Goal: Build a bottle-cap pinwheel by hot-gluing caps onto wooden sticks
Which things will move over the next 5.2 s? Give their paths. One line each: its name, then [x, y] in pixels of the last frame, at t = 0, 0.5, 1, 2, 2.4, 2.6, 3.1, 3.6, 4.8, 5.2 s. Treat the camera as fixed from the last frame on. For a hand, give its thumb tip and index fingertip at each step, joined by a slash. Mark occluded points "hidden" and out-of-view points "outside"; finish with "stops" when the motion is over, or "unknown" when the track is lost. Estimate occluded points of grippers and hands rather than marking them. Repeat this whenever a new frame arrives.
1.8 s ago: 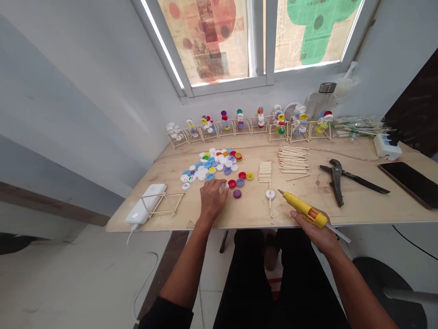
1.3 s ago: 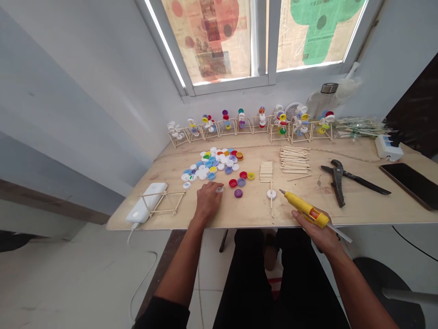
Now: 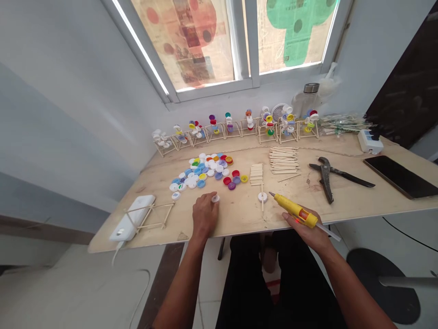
yellow hot glue gun: [296, 210] [296, 210] [295, 211] [297, 208] [295, 209] [288, 213] [281, 216] [279, 218] [280, 216] [294, 210]
white bottle cap with hole: [216, 198] [221, 198] [226, 197] stops
short wooden stick: hidden hidden [257, 184] [253, 193] [252, 197] [253, 198] [253, 201] [253, 201] [252, 201] [250, 199]
left hand: [216, 203]/[217, 194] [245, 193]/[249, 192] [251, 189]/[253, 192] [249, 200]/[254, 196] [252, 204]/[257, 199] stops
right hand: [283, 215]/[288, 219] [284, 214]/[288, 219] [284, 215]/[289, 219] [283, 215]/[288, 216] [282, 215]/[288, 218] [276, 219]/[281, 221] [272, 221]/[281, 228] [272, 221]/[280, 229] [273, 219]/[283, 229] [280, 214]/[289, 221]

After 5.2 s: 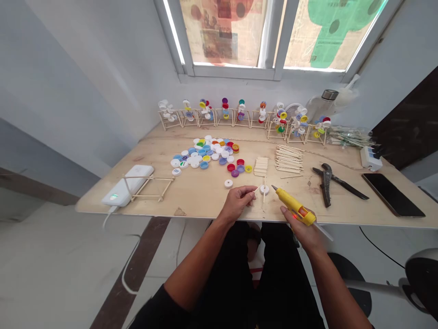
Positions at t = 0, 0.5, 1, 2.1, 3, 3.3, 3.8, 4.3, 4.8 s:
left hand: [256, 194]/[260, 191] [256, 187]/[257, 188] [260, 192]/[260, 194] [254, 195]/[256, 196] [254, 195]/[256, 196] [254, 196]/[257, 197] [254, 196]/[257, 197] [259, 199]/[262, 191] [264, 203]/[267, 192]

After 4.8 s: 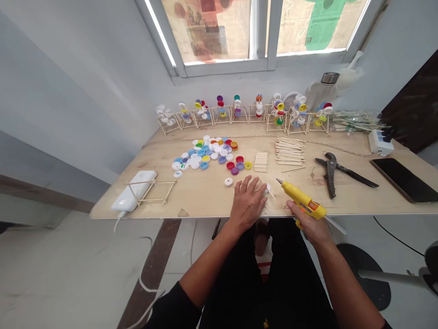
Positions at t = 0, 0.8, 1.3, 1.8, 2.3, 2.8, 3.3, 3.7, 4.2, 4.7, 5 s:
left hand: [264, 199]/[267, 187] [265, 199]/[267, 187] [261, 197]/[264, 185] [255, 190]/[258, 191] [250, 186]/[256, 182] [253, 189]/[257, 188] [266, 192]/[262, 185] [263, 195]/[265, 185] [262, 194]/[267, 186] [263, 194]/[267, 184] [258, 179]/[261, 177]
right hand: [287, 203]/[291, 206] [286, 202]/[290, 203] [287, 203]/[291, 206] [287, 204]/[292, 208] [287, 202]/[292, 208] [286, 204]/[292, 209] [288, 202]/[291, 208] [289, 202]/[296, 212] [290, 202]/[297, 212] [290, 202]/[290, 205] [291, 202]/[296, 211]

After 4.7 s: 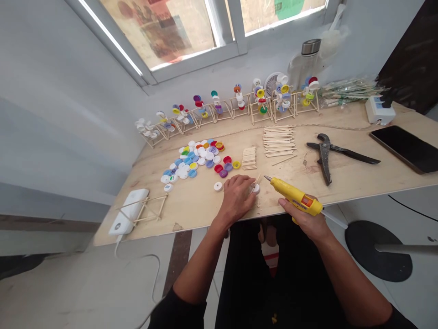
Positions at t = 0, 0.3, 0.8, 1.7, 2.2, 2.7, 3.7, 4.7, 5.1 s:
yellow hot glue gun: [297, 196] [296, 196] [297, 196] [293, 195] [288, 210] [283, 219] stops
short wooden stick: hidden hidden hidden [243, 195] [244, 201] [243, 206] [242, 208] [240, 210] [240, 212]
left hand: [253, 194]/[256, 182] [246, 179]/[249, 176] [248, 169]/[251, 173] [244, 198]/[243, 194] [247, 207]/[247, 200] [245, 210]/[245, 204] [244, 211]/[246, 204] stops
right hand: [279, 201]/[281, 202] [279, 201]/[288, 209] [279, 203]/[289, 209] [276, 200]/[282, 204] [271, 216]/[275, 218] [268, 224]/[270, 222] [268, 223]/[275, 228] stops

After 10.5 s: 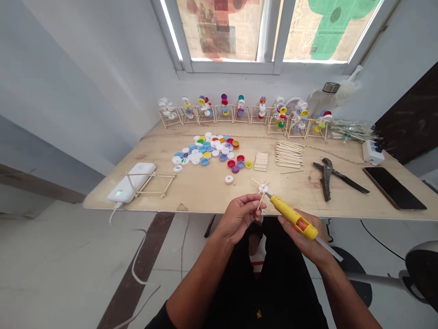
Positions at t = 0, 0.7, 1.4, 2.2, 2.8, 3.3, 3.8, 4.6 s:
yellow hot glue gun: [294, 218] [303, 213] [324, 196] [340, 184] [341, 188] stops
short wooden stick: [260, 202] [260, 202] [256, 197] [267, 202] [266, 202] [266, 204] [275, 193] [268, 190]
left hand: [263, 203]/[262, 199] [262, 204]/[261, 199] [258, 200]/[256, 195] [269, 205]/[266, 200] [267, 205]/[262, 201] [270, 210]/[263, 210] [253, 199]/[256, 197] [256, 193]/[260, 190]

